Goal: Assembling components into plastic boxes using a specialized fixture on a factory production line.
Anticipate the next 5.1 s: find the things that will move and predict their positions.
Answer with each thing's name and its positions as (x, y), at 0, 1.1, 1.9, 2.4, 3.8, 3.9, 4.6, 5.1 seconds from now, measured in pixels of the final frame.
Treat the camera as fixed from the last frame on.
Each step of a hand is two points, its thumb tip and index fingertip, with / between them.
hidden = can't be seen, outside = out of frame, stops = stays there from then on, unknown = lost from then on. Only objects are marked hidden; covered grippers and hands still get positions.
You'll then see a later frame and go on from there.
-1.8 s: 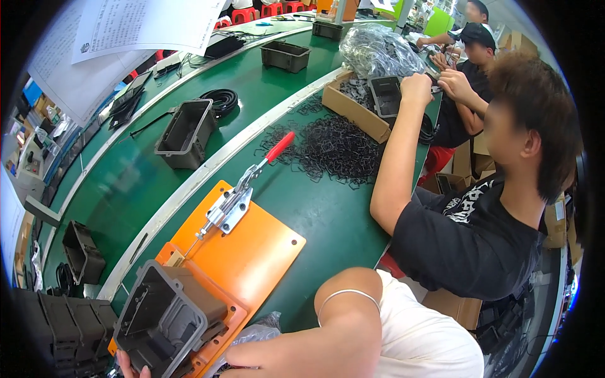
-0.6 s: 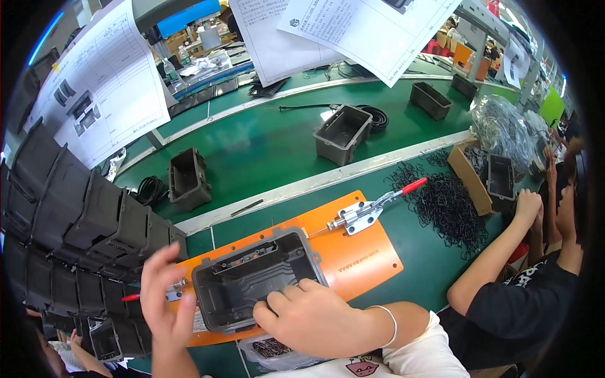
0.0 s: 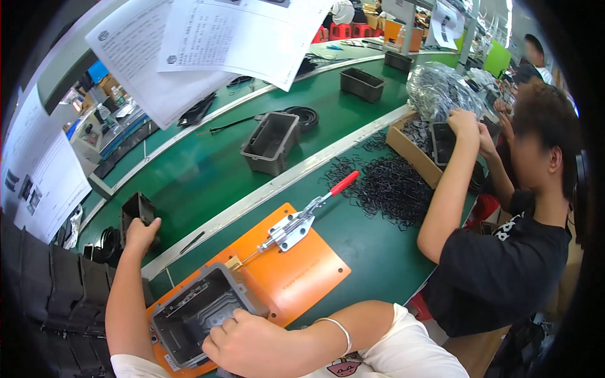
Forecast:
gray plastic box: (206, 317) (208, 313) (210, 313) (207, 312) (204, 315) (201, 315) (211, 317) (216, 308)
gray plastic box: (139, 219) outside outside stops
right hand: (230, 352)/(226, 344) (249, 354)/(238, 339) (247, 353)/(238, 337) (240, 354)/(234, 340) (237, 352)/(229, 339) (236, 352)/(228, 339) outside outside/(273, 372)

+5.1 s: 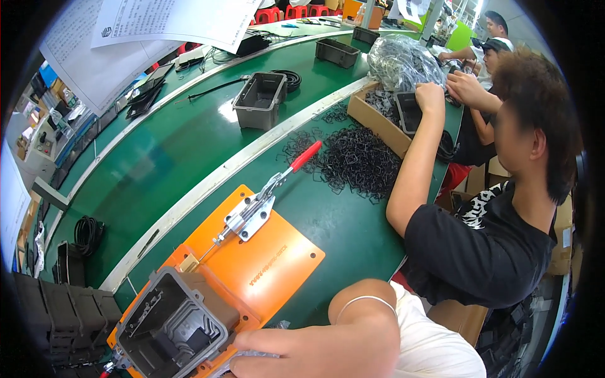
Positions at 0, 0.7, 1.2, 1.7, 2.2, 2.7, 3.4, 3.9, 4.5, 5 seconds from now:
gray plastic box: (175, 323) (165, 330) (175, 326) (172, 323) (183, 320) (200, 316) (194, 315) (195, 316) (191, 314) (198, 321)
right hand: outside outside (232, 357)/(203, 352) (225, 342)/(201, 342) (229, 337)/(209, 333) (237, 360)/(226, 338) (234, 359)/(223, 335) (236, 360)/(225, 336) (234, 358)/(221, 334) (239, 370)/(222, 343)

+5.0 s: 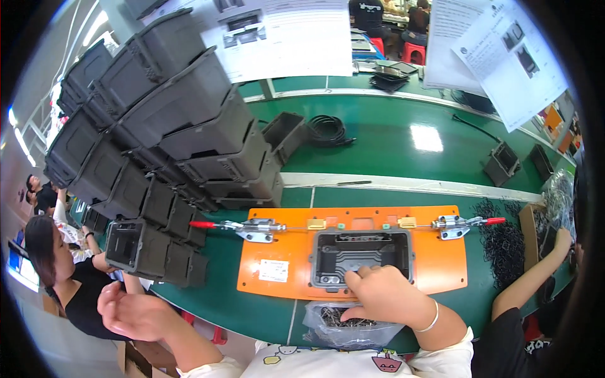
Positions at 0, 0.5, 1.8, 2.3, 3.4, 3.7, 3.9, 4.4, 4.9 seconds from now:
gray plastic box: (285, 135) (285, 135) (108, 237) (121, 219) hidden hidden hidden hidden hidden
left hand: (121, 318)/(115, 293) (322, 155)/(293, 128) (90, 266)/(83, 261) (97, 252)/(90, 234) (330, 302)/(335, 276) (327, 304)/(332, 277) stops
right hand: (345, 314)/(359, 287) (343, 311)/(355, 285) (350, 305)/(365, 281) (348, 308)/(368, 282) (360, 302)/(375, 284) stops

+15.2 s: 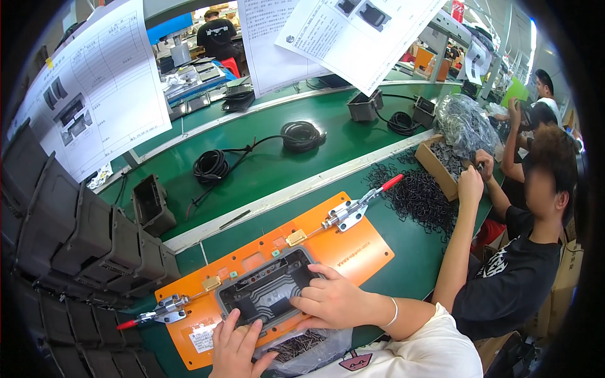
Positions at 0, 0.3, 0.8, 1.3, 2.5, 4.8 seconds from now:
gray plastic box: (153, 205) (153, 205) (153, 205) (167, 199) hidden hidden
left hand: (275, 355)/(257, 324) (276, 348)/(259, 320) (225, 217)/(197, 190) (193, 198)/(172, 195) unknown
right hand: (299, 328)/(296, 304) (300, 326)/(298, 302) (297, 322)/(297, 302) (297, 321)/(297, 301) (300, 313)/(301, 292) unknown

